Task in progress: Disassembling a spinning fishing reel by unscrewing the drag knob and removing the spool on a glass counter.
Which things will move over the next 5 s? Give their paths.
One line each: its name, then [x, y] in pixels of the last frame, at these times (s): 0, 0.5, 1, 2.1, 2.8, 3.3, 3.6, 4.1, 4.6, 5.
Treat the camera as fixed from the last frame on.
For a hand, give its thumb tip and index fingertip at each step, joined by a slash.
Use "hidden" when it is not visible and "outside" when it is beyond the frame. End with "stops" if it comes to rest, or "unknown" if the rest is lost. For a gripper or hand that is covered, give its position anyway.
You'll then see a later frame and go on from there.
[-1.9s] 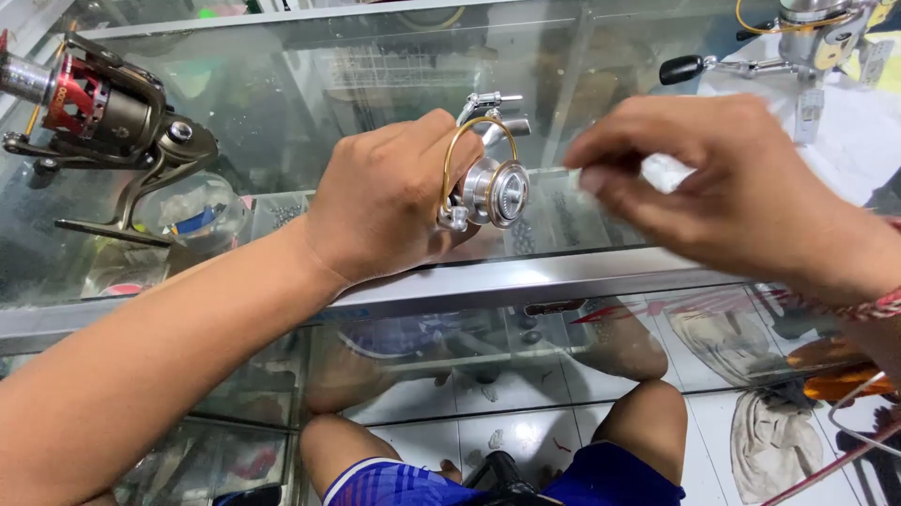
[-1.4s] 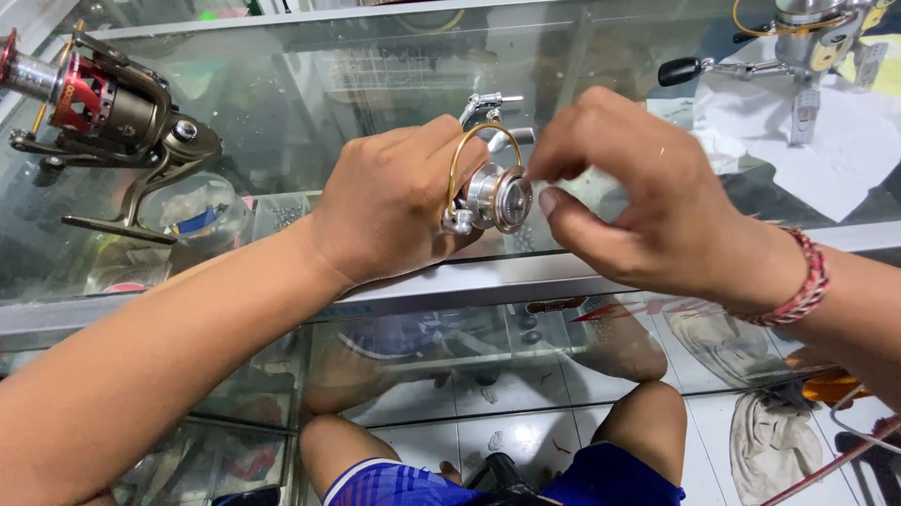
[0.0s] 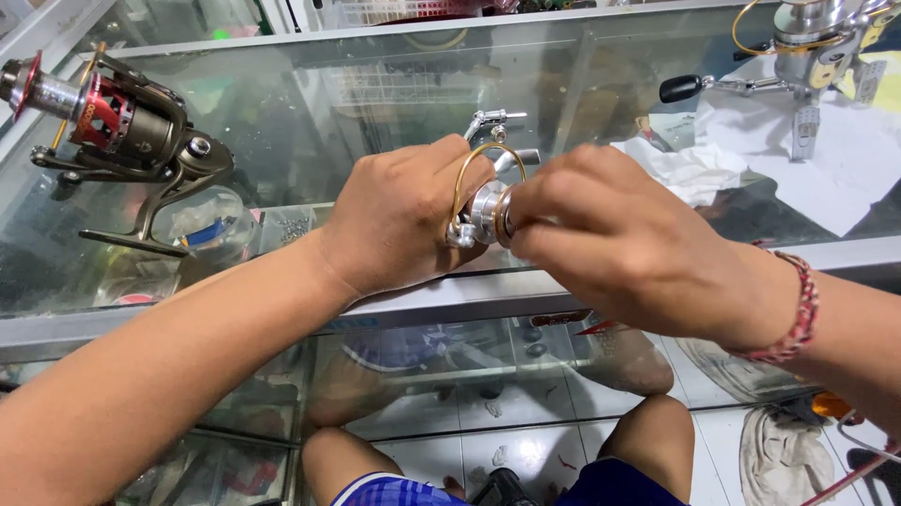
small silver spinning reel body with gold bail: [469, 194] [470, 195] [471, 193] [475, 196] [472, 191] [475, 193] [471, 189] [472, 191] [469, 181] [451, 147]
silver spool with gold rim: [493, 212] [499, 214] [499, 214] [502, 218] [498, 208] [505, 211] [498, 206] [493, 209] [504, 204] [581, 145]
round silver drag knob: hidden [518, 217] [519, 217] [523, 222] [522, 217] [522, 214] [517, 207] [522, 207] [526, 207] [604, 123]
left hand: [481, 207]/[465, 196] [494, 217]/[466, 194] [502, 229]/[465, 193] [491, 217]/[465, 195] [486, 230]/[464, 191] [498, 229]/[464, 190] [479, 209]/[463, 188] [480, 207]/[461, 193] [480, 208]/[465, 179] [471, 172]/[446, 134]
right hand: [534, 240]/[519, 241] [535, 236]/[523, 232] [529, 221]/[538, 220] [528, 227]/[535, 222] [522, 273]/[522, 259] [534, 220]/[541, 218] [513, 257]/[505, 232] [540, 226]/[511, 248] [516, 238]/[497, 185] [586, 162]/[571, 111]

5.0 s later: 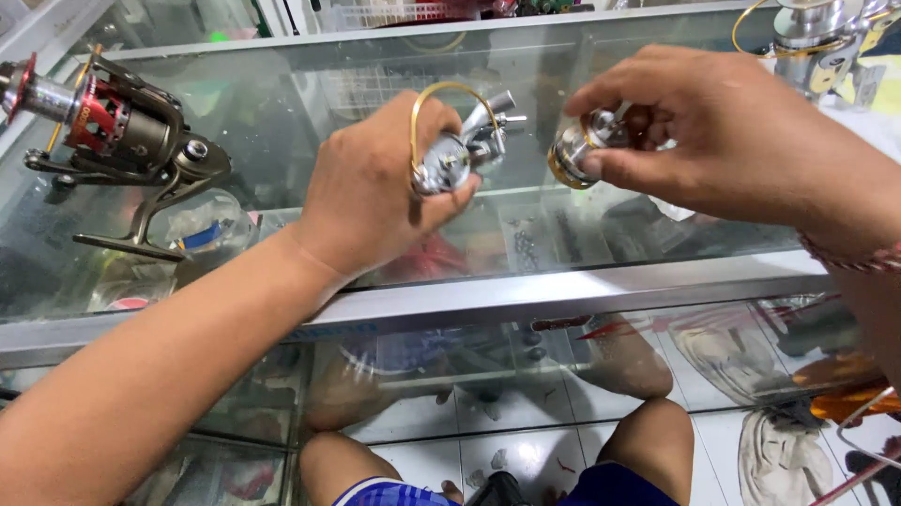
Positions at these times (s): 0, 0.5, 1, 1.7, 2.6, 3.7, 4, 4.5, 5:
small silver spinning reel body with gold bail: [450, 152] [442, 138] [443, 149] [433, 125] [459, 119] [445, 105] [484, 173] [487, 182] [466, 136]
silver spool with gold rim: [581, 150] [559, 190] [559, 190] [559, 190] [559, 190] [572, 179] [579, 130] [577, 135] [574, 136]
round silver drag knob: [604, 128] [563, 172] [563, 172] [563, 172] [563, 172] [577, 170] [586, 115] [581, 117] [588, 104]
small metal washer: hidden [438, 143] hidden hidden hidden [518, 165] stops
left hand: [470, 177]/[445, 138] [481, 173]/[451, 121] [482, 175]/[460, 145] [459, 159]/[433, 106] [508, 154]/[472, 104] [496, 145]/[460, 88] [510, 213]/[505, 155] [509, 223]/[508, 169] [495, 175]/[482, 120]
right hand: [586, 167]/[571, 116] [541, 143]/[542, 100] [475, 157]/[461, 161] [527, 113]/[533, 99] [511, 171]/[498, 165] [599, 203]/[542, 170] [582, 155]/[564, 122] [587, 114]/[575, 112] [594, 94]/[584, 95]

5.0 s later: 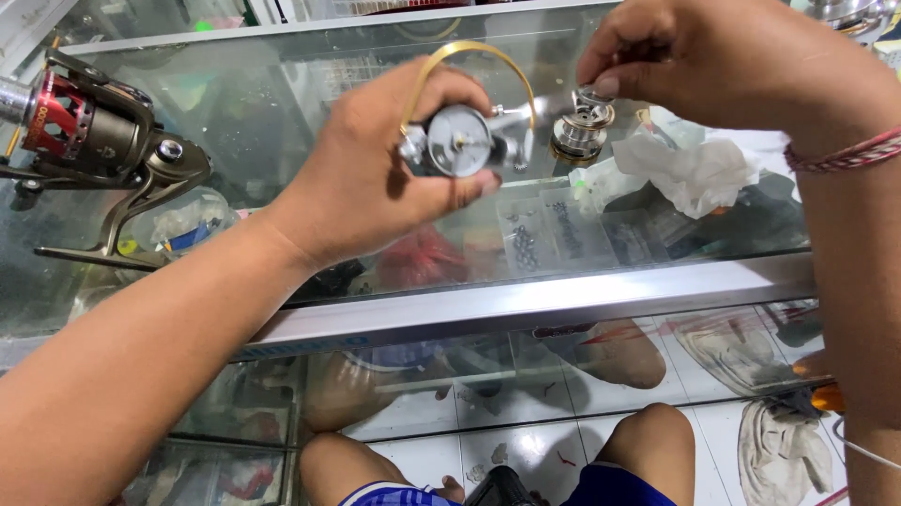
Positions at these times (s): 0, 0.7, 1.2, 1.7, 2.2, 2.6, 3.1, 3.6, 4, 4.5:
small silver spinning reel body with gold bail: [462, 136] [435, 101] [441, 108] [443, 112] [445, 112] [444, 112] [443, 111] [445, 113] [449, 116] [450, 118]
round silver drag knob: [593, 97] [567, 214] stops
left hand: [494, 178]/[480, 119] [486, 138]/[449, 83] [487, 144]/[455, 93] [486, 144]/[456, 97] [487, 147]/[458, 96] [491, 147]/[458, 96] [487, 144]/[457, 95] [491, 146]/[461, 94] [492, 147]/[459, 103] [489, 149]/[463, 103]
right hand: [600, 86]/[588, 87] [573, 123]/[556, 114] [531, 160]/[526, 160] [524, 166]/[523, 169] [517, 151]/[532, 161] [523, 150]/[522, 157] [525, 154]/[501, 162] [526, 166]/[516, 172] [537, 158]/[539, 169] [540, 163]/[551, 175]

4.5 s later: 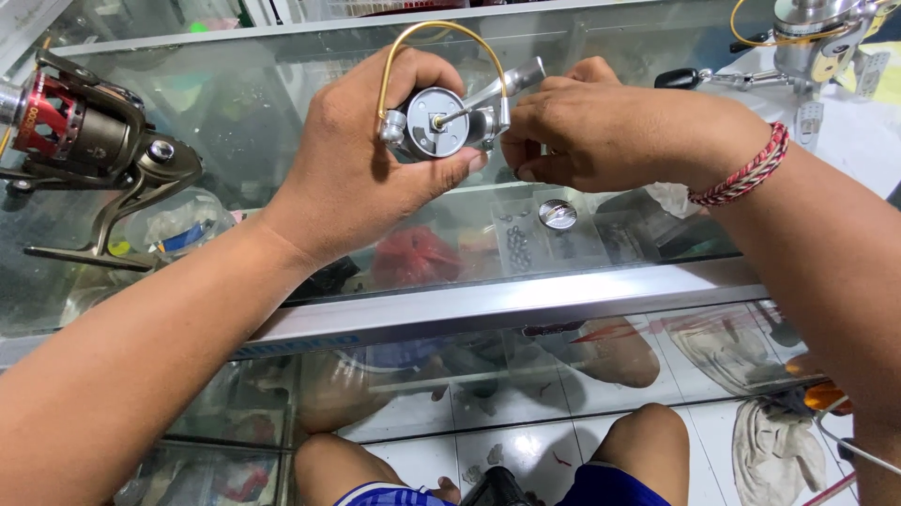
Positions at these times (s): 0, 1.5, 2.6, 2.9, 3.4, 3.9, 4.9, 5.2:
small silver spinning reel body with gold bail: [439, 119] [447, 130] [449, 144] [450, 150] [420, 100] [428, 106] stops
small metal washer: hidden hidden [477, 143] [461, 153] [417, 101] [426, 107] stops
left hand: [478, 150]/[451, 105] [484, 162]/[459, 111] [492, 179]/[472, 126] [489, 171]/[475, 137] [462, 132]/[427, 83] [469, 136]/[435, 89] stops
right hand: [531, 164]/[542, 176] [581, 63]/[564, 34] [487, 144]/[483, 134] [483, 153]/[472, 148] [529, 116]/[511, 115] [508, 164]/[503, 167] [511, 166]/[512, 176] [497, 165]/[516, 172]

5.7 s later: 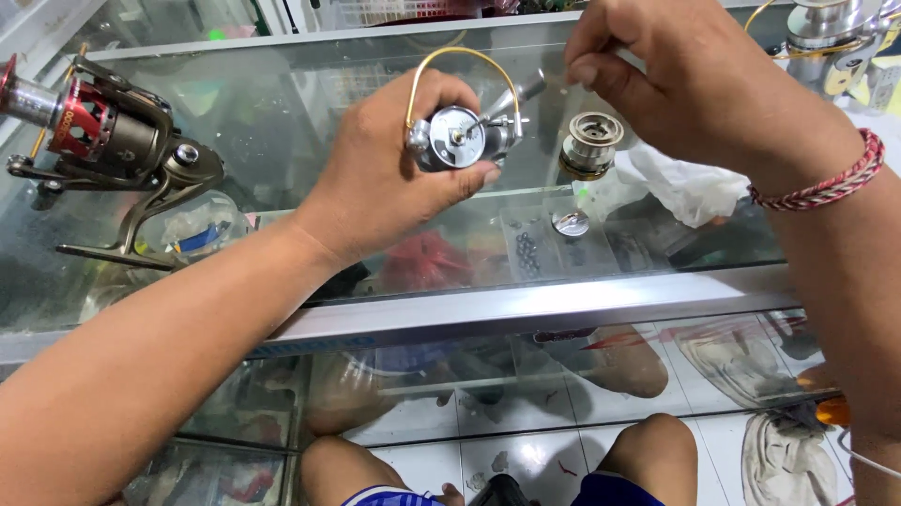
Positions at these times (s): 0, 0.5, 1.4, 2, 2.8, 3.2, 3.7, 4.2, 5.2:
small silver spinning reel body with gold bail: [459, 134] [472, 161] [474, 170] [475, 174] [476, 176] [473, 176] [478, 174] [478, 167] [479, 181]
small metal washer: [458, 136] [472, 165] [477, 174] [479, 178] hidden hidden [480, 179] [478, 171] hidden
left hand: [492, 169]/[470, 120] [505, 203]/[486, 152] [502, 211]/[492, 163] [502, 216]/[492, 170] [509, 221]/[493, 171] [503, 219]/[493, 168] [502, 215]/[495, 166] [502, 209]/[488, 155] [491, 203]/[479, 172]
right hand: [587, 61]/[583, 64] [528, 128]/[531, 131] [527, 151]/[506, 172] [521, 168]/[514, 172] [525, 169]/[500, 189] [519, 165]/[493, 187] [529, 154]/[507, 150] [607, 157]/[578, 163] [561, 198]/[562, 172]

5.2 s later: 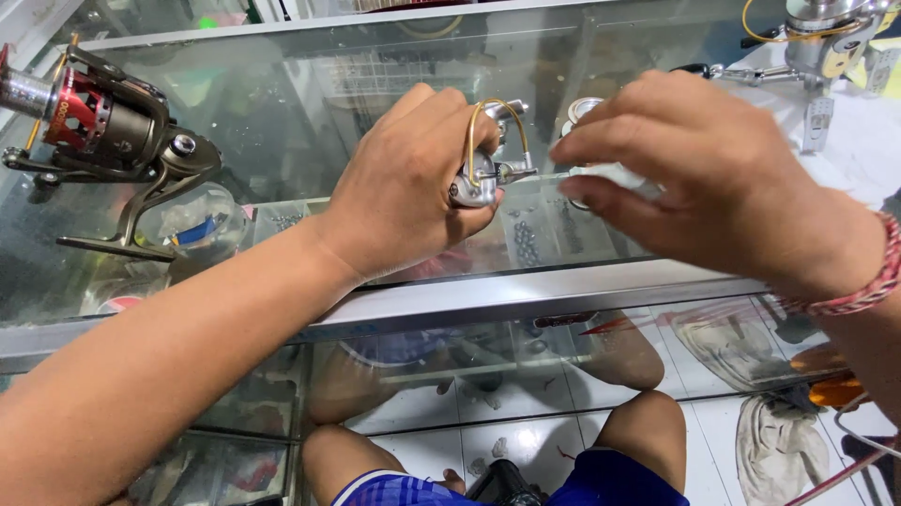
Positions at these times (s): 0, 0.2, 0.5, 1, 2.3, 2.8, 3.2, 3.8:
small silver spinning reel body with gold bail: [479, 166] [482, 174] [478, 164] [471, 138] [465, 121] [476, 135] [479, 139] [479, 174]
silver spool with gold rim: [581, 124] [581, 124] [581, 124] [589, 130] [560, 79] [543, 111] [534, 130] [519, 179]
left hand: [490, 188]/[478, 156] [466, 190]/[476, 161] [488, 183]/[478, 152] [517, 182]/[486, 133] [501, 164]/[462, 107] [485, 167]/[456, 124] [522, 186]/[485, 124] [519, 238]/[494, 168]
right hand: [561, 181]/[561, 155] [539, 184]/[529, 187] [617, 90]/[599, 90] [583, 162]/[563, 107] [599, 79]/[561, 30] [578, 114]/[550, 62] [548, 198]/[546, 115] [523, 240]/[556, 154]

